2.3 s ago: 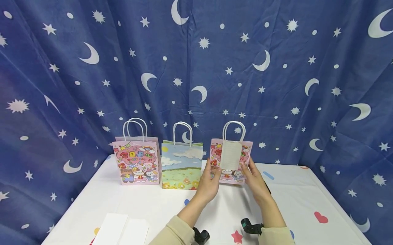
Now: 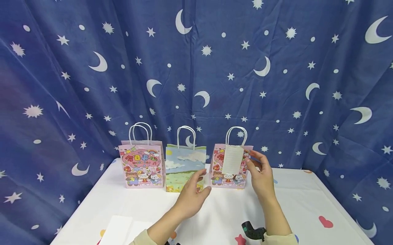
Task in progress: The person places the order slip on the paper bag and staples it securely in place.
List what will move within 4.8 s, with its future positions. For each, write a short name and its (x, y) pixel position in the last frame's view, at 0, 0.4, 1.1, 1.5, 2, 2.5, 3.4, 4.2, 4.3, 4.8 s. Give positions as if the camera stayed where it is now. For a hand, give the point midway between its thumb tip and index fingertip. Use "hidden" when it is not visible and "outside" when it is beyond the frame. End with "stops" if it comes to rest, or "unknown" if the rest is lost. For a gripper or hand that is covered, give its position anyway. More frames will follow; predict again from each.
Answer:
meadow landscape paper bag: (185, 169) (185, 169) (185, 169) (186, 169) (187, 171) (189, 176) (199, 186) (200, 196) stops
left hand: (207, 177) (182, 172) (169, 172) (168, 168) (168, 166) (170, 170) (177, 182) (179, 191) (179, 192) (178, 188)
right hand: (247, 155) (228, 160) (205, 174) (204, 177) (205, 176) (210, 176) (221, 174) (223, 190) stops

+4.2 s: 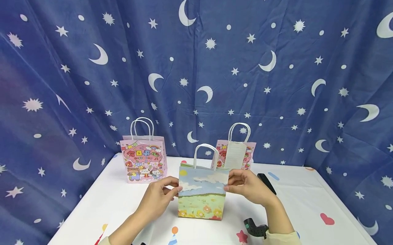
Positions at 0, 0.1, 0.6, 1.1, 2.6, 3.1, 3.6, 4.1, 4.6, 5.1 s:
white order slip: hidden hidden hidden hidden (144, 233) (144, 233) (145, 234) (146, 231) (150, 225) (158, 215)
left hand: (182, 187) (181, 188) (180, 185) (185, 169) (173, 177) (150, 213) (142, 226) (140, 225) (148, 209) (153, 198)
right hand: (226, 187) (226, 188) (226, 187) (221, 173) stops

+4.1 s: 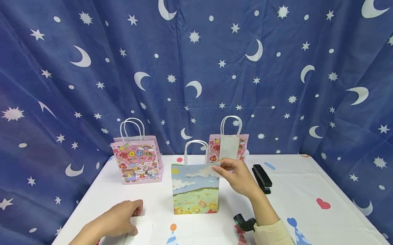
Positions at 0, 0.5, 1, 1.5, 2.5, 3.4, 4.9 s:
white order slip: (142, 231) (145, 225) (152, 214) (154, 204) (180, 186) (195, 182) (193, 181)
left hand: (137, 225) (144, 208) (148, 198) (151, 190) (172, 172) (189, 168) (187, 167)

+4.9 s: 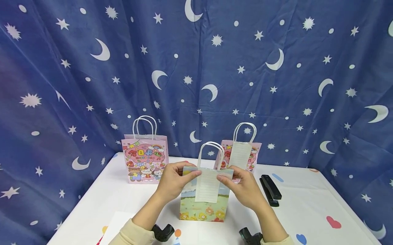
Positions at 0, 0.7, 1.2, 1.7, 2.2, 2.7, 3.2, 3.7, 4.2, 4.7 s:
black stapler: (271, 190) (271, 190) (271, 190) (269, 190) (266, 188) (269, 172) (275, 158) (266, 156) (260, 158) (248, 167)
right hand: (218, 176) (256, 164) (271, 176) (272, 184) (266, 181) (271, 166) (277, 155) (264, 155) (258, 157) (247, 166)

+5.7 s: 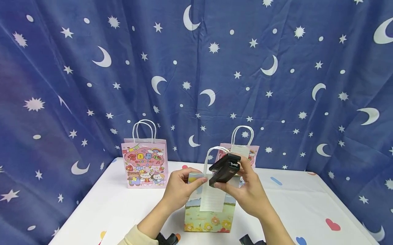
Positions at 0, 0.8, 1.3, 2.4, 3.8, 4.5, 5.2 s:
black stapler: (225, 169) (220, 168) (219, 169) (218, 167) (218, 168) (226, 168) (256, 156)
left hand: (205, 178) (205, 179) (211, 181) (213, 181) (211, 180) (207, 178) (207, 182)
right hand: (220, 169) (221, 166) (216, 172) (214, 176) (213, 175) (224, 170) (249, 161)

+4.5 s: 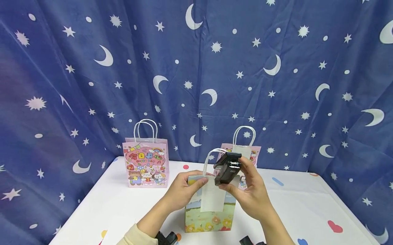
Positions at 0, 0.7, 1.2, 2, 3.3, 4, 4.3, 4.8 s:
black stapler: (227, 169) (258, 154) (277, 146) (283, 154) (267, 184) (265, 192) stops
right hand: (226, 171) (251, 162) (273, 151) (285, 152) (270, 180) (266, 186) (266, 186) (269, 173)

